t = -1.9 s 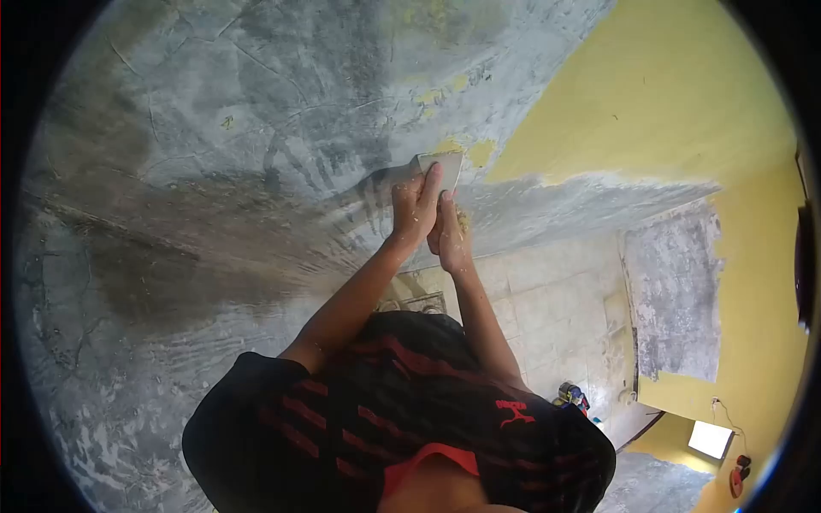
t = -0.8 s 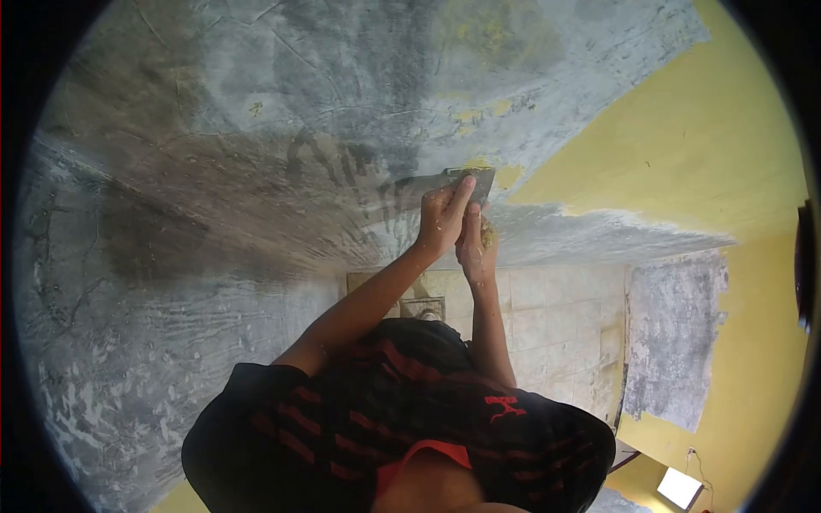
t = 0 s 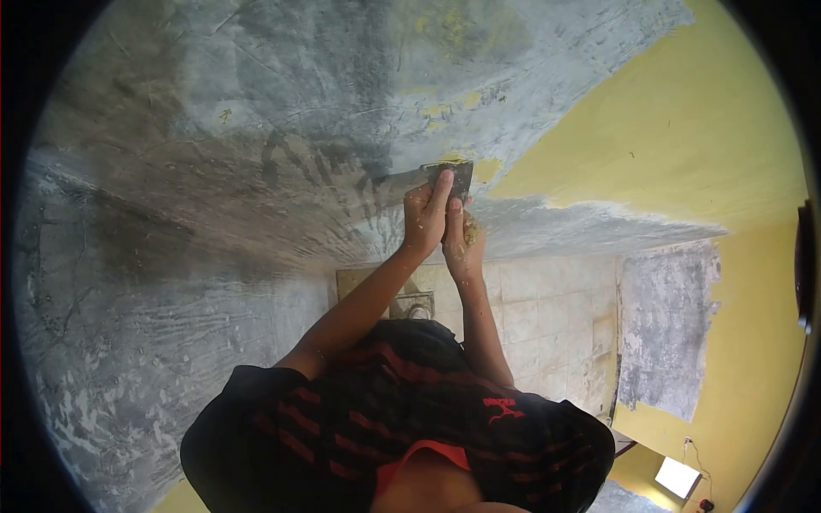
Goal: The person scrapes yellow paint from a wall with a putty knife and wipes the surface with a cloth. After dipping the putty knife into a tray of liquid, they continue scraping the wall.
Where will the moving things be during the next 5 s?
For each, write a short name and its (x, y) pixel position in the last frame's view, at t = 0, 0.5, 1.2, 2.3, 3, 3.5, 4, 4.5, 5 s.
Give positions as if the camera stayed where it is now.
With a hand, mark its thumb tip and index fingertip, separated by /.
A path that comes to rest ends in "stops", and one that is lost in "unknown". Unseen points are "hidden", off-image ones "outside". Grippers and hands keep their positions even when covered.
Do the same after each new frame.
putty knife with wooden handle: (457, 192) (451, 207) (457, 208) (455, 192) (452, 197) (451, 205) (448, 215) stops
left hand: (448, 174)/(462, 194) (447, 175)/(460, 192) (452, 187)/(457, 202) (449, 175)/(462, 190) (442, 175)/(460, 186) (443, 180)/(458, 191) (440, 186)/(450, 203) (442, 189)/(436, 219) (447, 187)/(437, 218)
right hand: (455, 201)/(444, 229) (464, 218)/(440, 239) (459, 219)/(450, 248) (456, 203)/(446, 236) (443, 222)/(462, 214) (436, 248)/(457, 216) (427, 257)/(465, 213) unknown

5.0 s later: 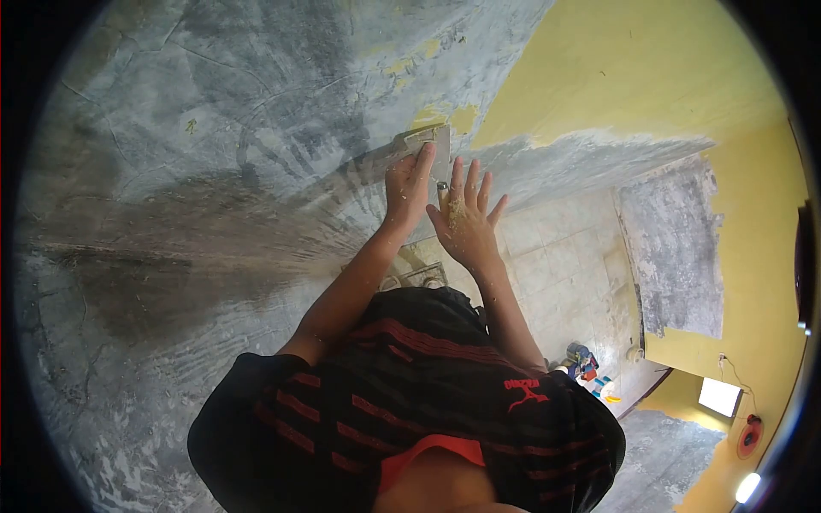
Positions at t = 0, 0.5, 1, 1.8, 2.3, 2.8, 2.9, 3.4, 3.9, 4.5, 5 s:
putty knife with wooden handle: (440, 171) (438, 159) (438, 150) (452, 139) (454, 139) (468, 140) (469, 139) (468, 141) stops
left hand: (428, 145)/(426, 178) (430, 141)/(442, 156) (424, 127)/(442, 154) (431, 130)/(458, 138) (423, 132)/(459, 130) (481, 176)/(453, 128) (486, 175)/(456, 125) (486, 183)/(454, 132) (491, 179)/(449, 128) (495, 189)/(453, 133) (491, 186)/(451, 133)
right hand: (431, 208)/(460, 161) (445, 165)/(429, 187) (438, 159)/(433, 191) (456, 154)/(460, 168) (468, 158)/(468, 160) (483, 149)/(489, 154) (483, 147)/(490, 153) (480, 146)/(488, 156) (480, 143)/(487, 152) (481, 147)/(488, 159) (478, 150)/(481, 157)

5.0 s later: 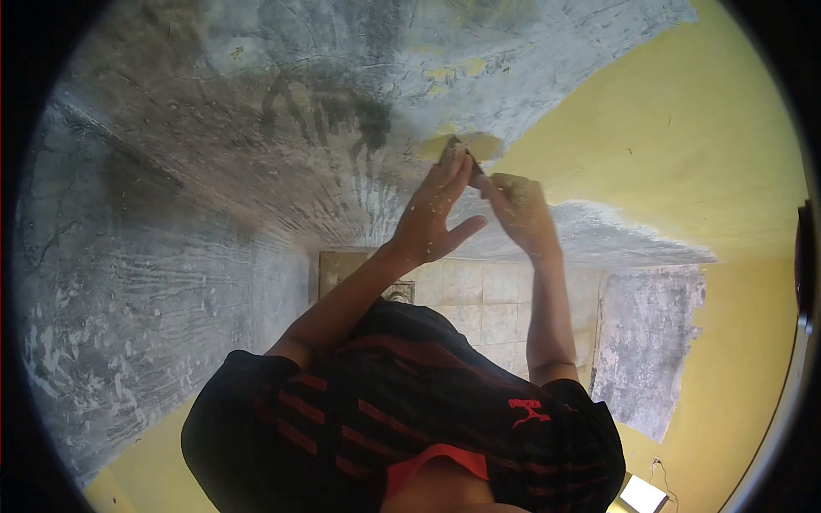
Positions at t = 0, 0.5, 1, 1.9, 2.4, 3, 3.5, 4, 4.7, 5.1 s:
putty knife with wooden handle: (475, 172) (464, 172) (461, 169) (453, 167) (464, 167) (472, 167) (476, 168) (465, 167) (479, 167) (463, 156)
left hand: (485, 219)/(466, 156) (480, 226)/(463, 156) (463, 216)/(455, 158) (456, 210)/(445, 157) (472, 219)/(465, 160) (479, 224)/(471, 161) (485, 228)/(468, 155) (480, 223)/(461, 155) (486, 220)/(474, 155) (480, 206)/(460, 141)
right hand: (485, 179)/(486, 188) (472, 178)/(472, 190) (470, 180)/(471, 191) (462, 174)/(463, 186) (471, 178)/(468, 192) (478, 177)/(481, 190) (481, 175)/(482, 186) (476, 179)/(479, 193) (485, 180)/(485, 190) (472, 170)/(472, 176)

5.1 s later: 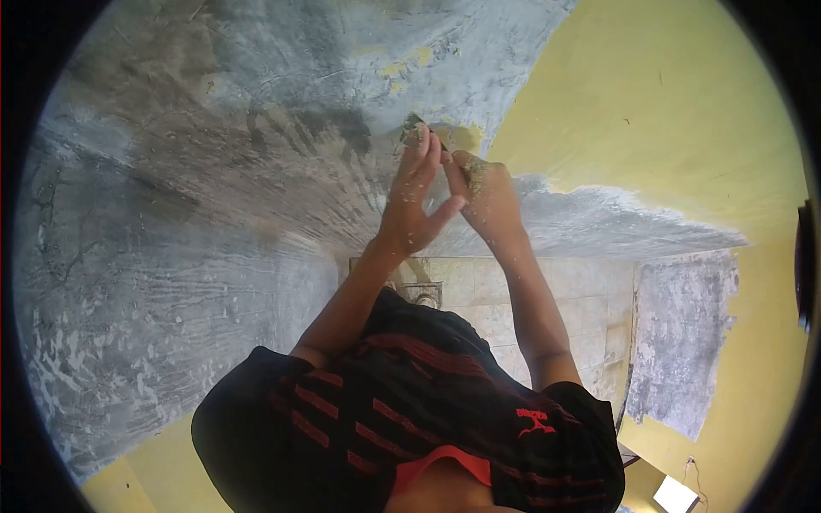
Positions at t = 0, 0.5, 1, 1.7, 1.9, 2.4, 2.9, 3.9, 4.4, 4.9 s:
putty knife with wooden handle: (440, 149) (459, 156) (446, 161) (454, 158) (474, 155) (483, 150) (485, 162) (483, 164) (461, 159) (442, 160)
left hand: (463, 198)/(434, 134) (472, 210)/(452, 145) (457, 204)/(438, 144) (469, 208)/(453, 143) (485, 211)/(469, 143) (493, 213)/(471, 137) (493, 217)/(474, 145) (491, 225)/(473, 154) (487, 218)/(453, 148) (467, 230)/(446, 163)
right hand: (451, 161)/(454, 168) (466, 168)/(473, 182) (456, 172)/(459, 179) (465, 171)/(469, 180) (480, 168)/(480, 175) (488, 158)/(493, 169) (492, 173)/(497, 183) (490, 172)/(500, 183) (471, 169)/(479, 175) (454, 167)/(466, 175)

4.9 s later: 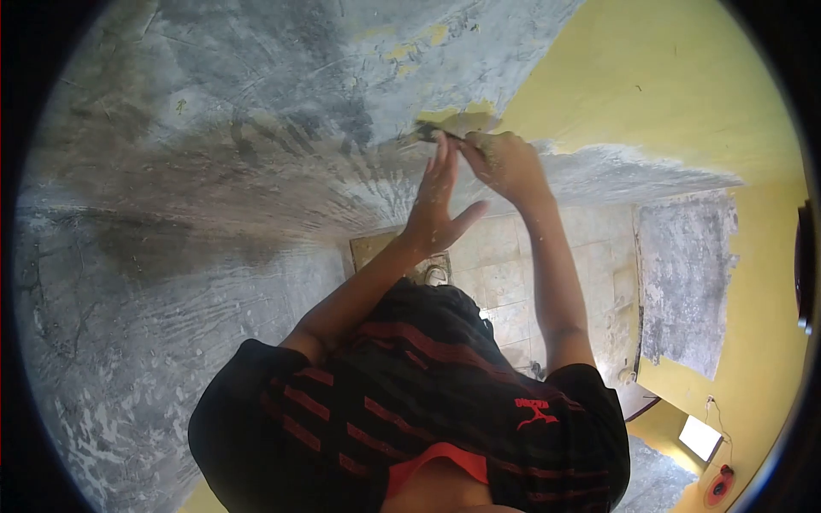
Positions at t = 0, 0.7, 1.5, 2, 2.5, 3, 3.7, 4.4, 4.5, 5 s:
putty knife with wooden handle: (453, 140) (457, 210) (466, 256) (476, 283) (454, 307) (455, 327) (457, 349) (452, 355) stops
dark gray cloth: hidden hidden hidden (459, 363) (459, 363) (454, 362) (448, 360) (443, 367) (444, 366) (454, 380)
left hand: (489, 209)/(457, 142) (442, 238)/(440, 226) (466, 250)/(471, 259) (476, 287)/(470, 289) (453, 311)/(446, 310) (469, 340)/(464, 335) (455, 351)/(452, 349) (454, 359)/(445, 355) stops
right hand: (468, 146)/(479, 152) (459, 228)/(455, 237) (475, 293)/(472, 284) (432, 377)/(428, 378) (420, 359)/(414, 361) (445, 357)/(444, 359) (444, 354)/(439, 358) (447, 376)/(444, 369) (447, 372)/(446, 366) (448, 395)/(451, 386)

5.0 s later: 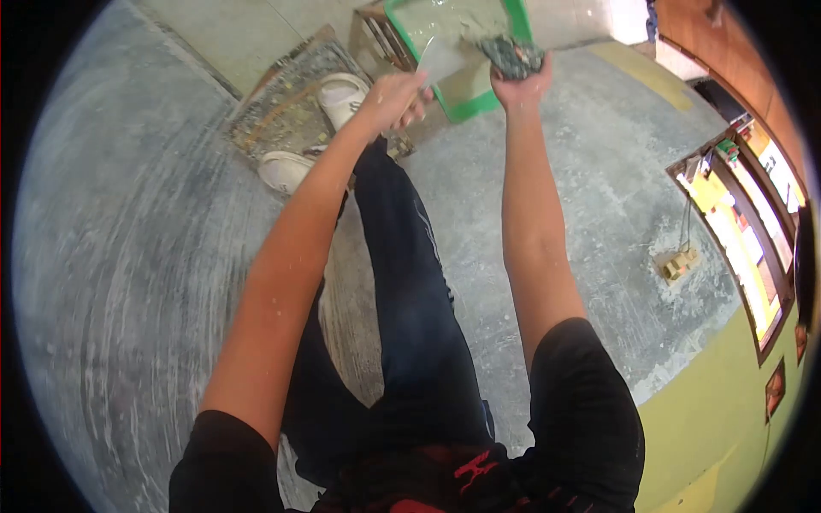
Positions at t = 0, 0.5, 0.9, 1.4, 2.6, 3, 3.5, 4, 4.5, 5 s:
putty knife with wooden handle: (425, 77) (200, 468) outside outside outside outside outside (262, 509) outside outside
dark gray cloth: (512, 58) outside hidden outside outside hidden outside hidden hidden outside
left hand: (428, 72)/(428, 97) (196, 484)/(241, 457) outside outside outside outside/(269, 511) outside outside/(281, 498) outside/(275, 506) outside

